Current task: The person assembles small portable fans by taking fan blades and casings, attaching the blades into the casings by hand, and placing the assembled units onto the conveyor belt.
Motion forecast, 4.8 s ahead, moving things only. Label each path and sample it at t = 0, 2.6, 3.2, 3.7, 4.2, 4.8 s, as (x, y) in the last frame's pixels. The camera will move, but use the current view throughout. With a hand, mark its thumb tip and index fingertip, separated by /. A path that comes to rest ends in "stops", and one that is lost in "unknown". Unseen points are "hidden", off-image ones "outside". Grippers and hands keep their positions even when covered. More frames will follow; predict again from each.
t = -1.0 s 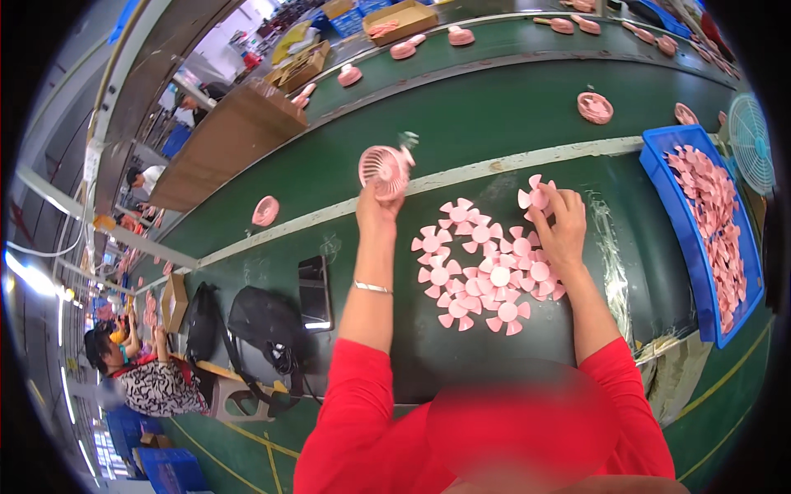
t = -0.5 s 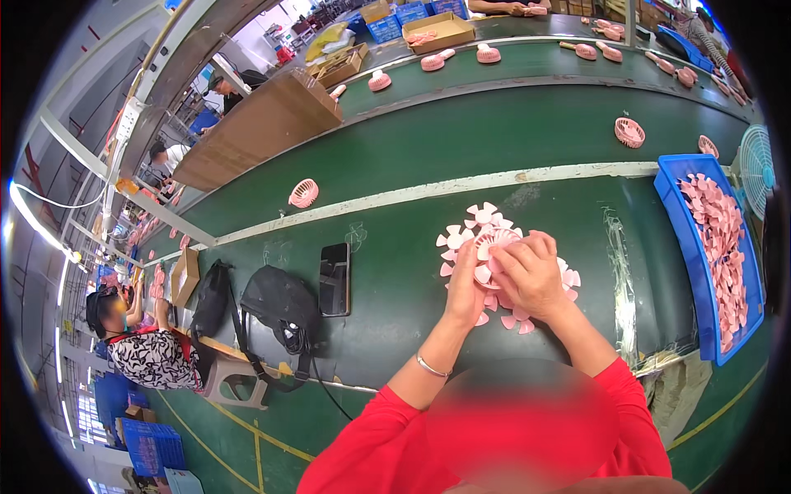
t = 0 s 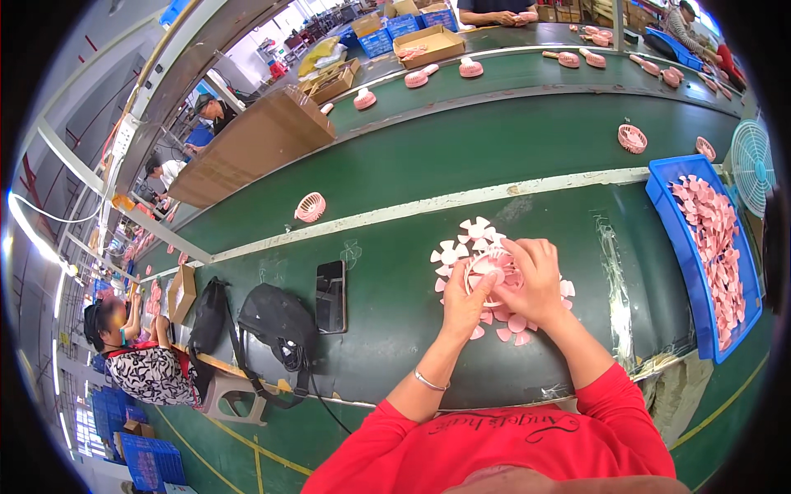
pink round fan casing: (492, 274) (688, 156) stops
pink round fan casing: (310, 207) (310, 207) (310, 207) (310, 207) (310, 207) (475, 167)
left hand: (493, 273)/(485, 259) outside outside unknown

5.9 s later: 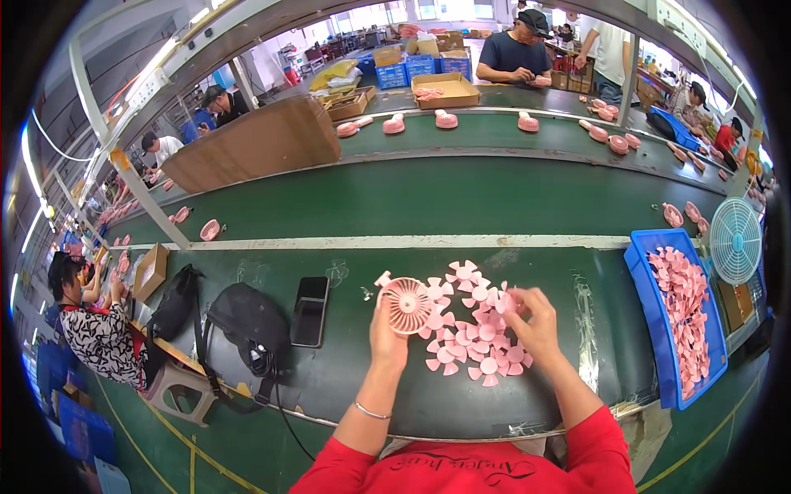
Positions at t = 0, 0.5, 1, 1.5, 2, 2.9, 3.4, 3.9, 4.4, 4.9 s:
pink round fan casing: (404, 305) (442, 329) (441, 339) (439, 325) (558, 216) stops
pink fan blade: (504, 300) (459, 321) (469, 327) (461, 318) hidden hidden hidden hidden hidden hidden
pink fan blade: hidden hidden hidden hidden (499, 300) (505, 308) (518, 297) (521, 286) (495, 298) (506, 291)
pink fan blade: hidden hidden hidden hidden (506, 352) (506, 352) (502, 348) (468, 326) (477, 325) (477, 325)
left hand: (383, 298)/(394, 284) (448, 321)/(444, 308) (467, 329)/(459, 312) (456, 323)/(439, 305) (485, 359)/(476, 317) (466, 343)/(452, 310) (514, 402)/(528, 376) (500, 367)/(501, 350) (514, 389)/(521, 367) (504, 390)/(514, 369)
right hand: (508, 317)/(510, 297) (458, 335)/(458, 316) (465, 335)/(476, 309) (465, 318)/(480, 305) (494, 301)/(501, 285) (506, 311)/(511, 298) (519, 299)/(525, 280) (519, 288)/(524, 281) (495, 302)/(499, 293) (504, 292)/(507, 287)

